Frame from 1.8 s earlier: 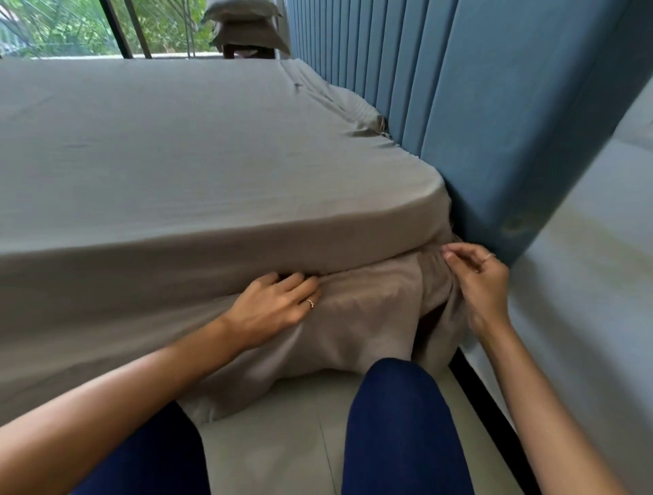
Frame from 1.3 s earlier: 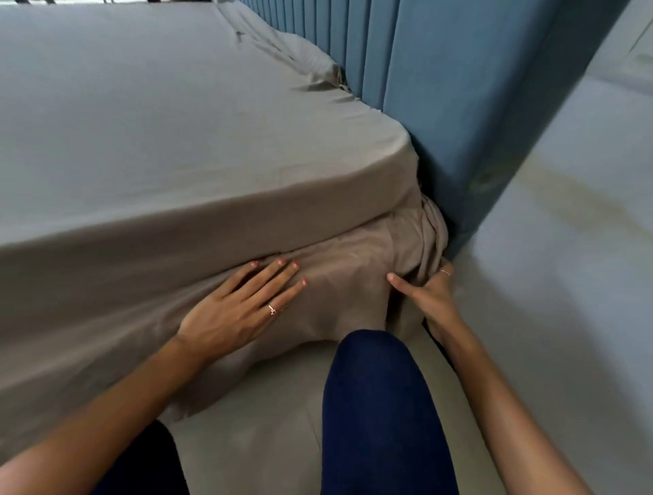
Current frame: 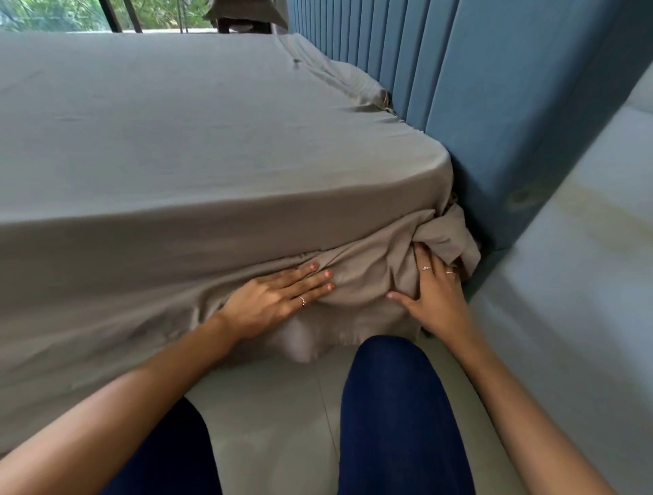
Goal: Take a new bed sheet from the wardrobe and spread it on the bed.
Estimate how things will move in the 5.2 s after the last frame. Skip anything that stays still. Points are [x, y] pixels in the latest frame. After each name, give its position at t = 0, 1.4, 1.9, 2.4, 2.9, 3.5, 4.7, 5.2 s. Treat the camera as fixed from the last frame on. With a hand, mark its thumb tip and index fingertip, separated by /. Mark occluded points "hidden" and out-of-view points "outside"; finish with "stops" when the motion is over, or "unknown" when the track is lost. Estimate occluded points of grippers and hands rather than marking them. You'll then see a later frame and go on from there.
grey-beige bed sheet: [214, 173] [189, 174] [207, 168] [194, 172] [228, 166] [219, 169] [231, 161] [246, 146]
left hand: [296, 292]/[329, 280] [278, 282]/[305, 254] [331, 267]/[307, 252] [306, 271]/[335, 259] [337, 273]/[331, 240] [329, 275]/[360, 259] [352, 234]/[372, 196] [346, 165]/[330, 139]
right hand: [389, 292]/[417, 247] [389, 267]/[395, 249] [373, 239]/[394, 255] [401, 267]/[391, 237] [349, 247]/[368, 238] [398, 279]/[391, 254] [419, 251]/[431, 220] [402, 218]/[409, 215]

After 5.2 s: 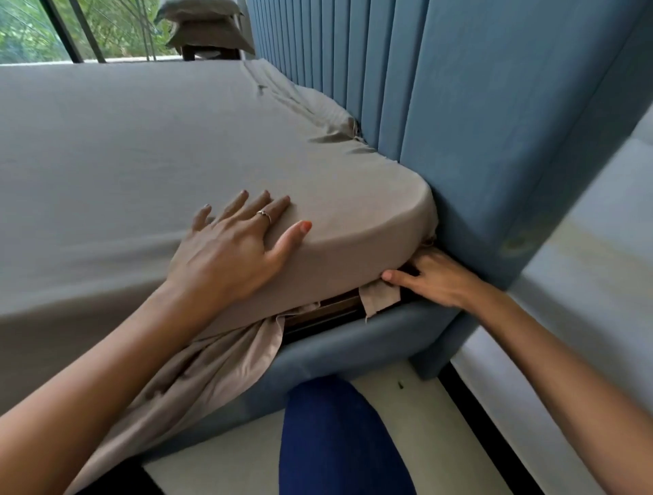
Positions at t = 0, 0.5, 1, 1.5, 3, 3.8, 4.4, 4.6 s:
grey-beige bed sheet: [189, 194] [180, 198] [187, 184] [162, 198] outside outside outside outside
left hand: [305, 223]/[287, 184] [304, 223]/[287, 189] [305, 223]/[289, 187] [302, 225]/[286, 191] [95, 281]/[97, 243] [98, 279]/[96, 235] outside outside
right hand: [381, 270]/[390, 256] [423, 250]/[431, 233] [440, 187]/[396, 193] [375, 317]/[373, 294] [188, 352]/[244, 330] [102, 383]/[197, 358] [93, 459]/[135, 371] [51, 457]/[127, 364]

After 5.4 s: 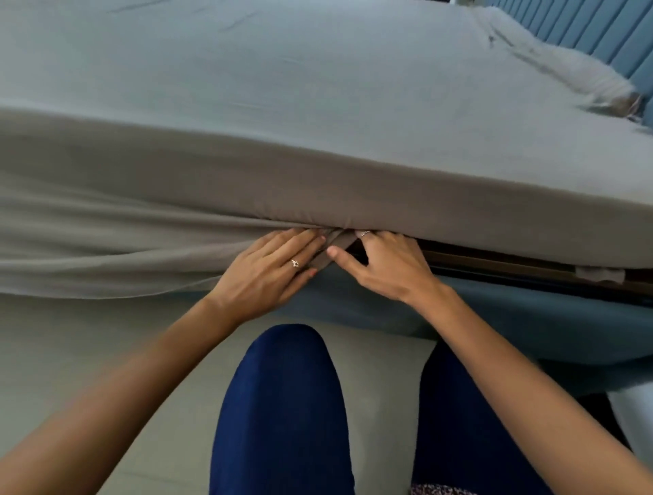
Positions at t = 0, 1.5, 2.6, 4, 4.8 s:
grey-beige bed sheet: [296, 117] [200, 103] [170, 79] [143, 85] [109, 77]
left hand: [311, 262]/[314, 232] [160, 122]/[161, 81] [170, 146]/[185, 105] [177, 149]/[182, 104] [172, 150]/[180, 110]
right hand: [329, 246]/[355, 240] [222, 278]/[207, 238] [200, 224]/[193, 205] [57, 230]/[126, 200] [93, 243]/[113, 216]

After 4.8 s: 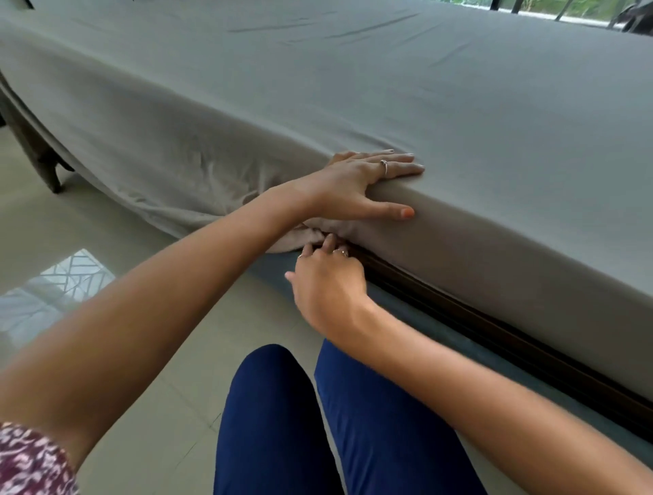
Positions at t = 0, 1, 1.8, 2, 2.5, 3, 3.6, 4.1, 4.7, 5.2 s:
grey-beige bed sheet: [367, 122] [341, 126] [293, 99] [293, 100] [293, 102] [305, 98] [298, 96] [289, 92] [267, 91] [258, 89]
left hand: [410, 211]/[421, 167] [212, 188]/[216, 187] [274, 214]/[247, 199] [266, 207]/[251, 189] [269, 197]/[264, 188] [271, 194]/[268, 190] [271, 196]/[267, 186] [221, 194]/[193, 193] [214, 187]/[191, 185] [206, 162]/[208, 166]
right hand: [299, 266]/[315, 242] [235, 222]/[282, 224] [305, 137]/[310, 122] [307, 137]/[306, 129] [301, 139]/[302, 122] [310, 135]/[315, 138] [308, 136]/[314, 142] [305, 139]/[298, 112] [272, 141]/[265, 115] [273, 141]/[266, 118]

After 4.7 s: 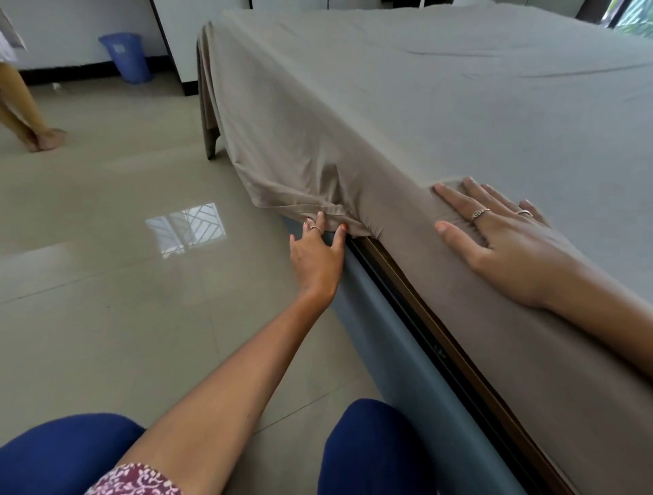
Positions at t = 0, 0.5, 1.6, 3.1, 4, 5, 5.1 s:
grey-beige bed sheet: [439, 138] [432, 136] [421, 135] [431, 132] [337, 106] [351, 103] [348, 98]
left hand: [338, 224]/[317, 211] [342, 198]/[341, 200] [358, 213]/[331, 200] [307, 184]/[308, 177] [296, 193]/[306, 165] [288, 138]/[301, 102] [291, 155]/[309, 126]
right hand: [436, 219]/[434, 177] [438, 222]/[433, 180] [436, 225]/[429, 179] [320, 205]/[345, 210] [304, 201]/[304, 184] [277, 163]/[324, 174] [280, 157]/[315, 182]

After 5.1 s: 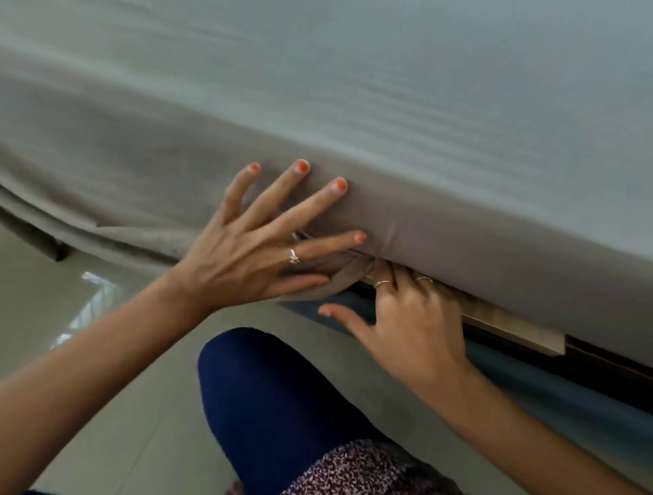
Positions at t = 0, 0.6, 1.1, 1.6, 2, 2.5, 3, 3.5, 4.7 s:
grey-beige bed sheet: [367, 122] [384, 72] [376, 89] [327, 81] [311, 75] [285, 60] [235, 57] [208, 53] [186, 59]
left hand: [328, 269]/[357, 221] [336, 228]/[354, 189] [330, 186]/[366, 158] [235, 190]/[255, 145] [201, 225]/[215, 200] [217, 199]/[223, 212] [154, 217]/[147, 199] [113, 210]/[109, 182] outside
right hand: [326, 293]/[383, 281] [334, 277]/[336, 282] [309, 306]/[316, 287] [217, 277]/[281, 238] [197, 250]/[248, 254] [226, 276]/[216, 254] [172, 230]/[173, 194] [99, 194]/[171, 184] [51, 179]/[69, 149]

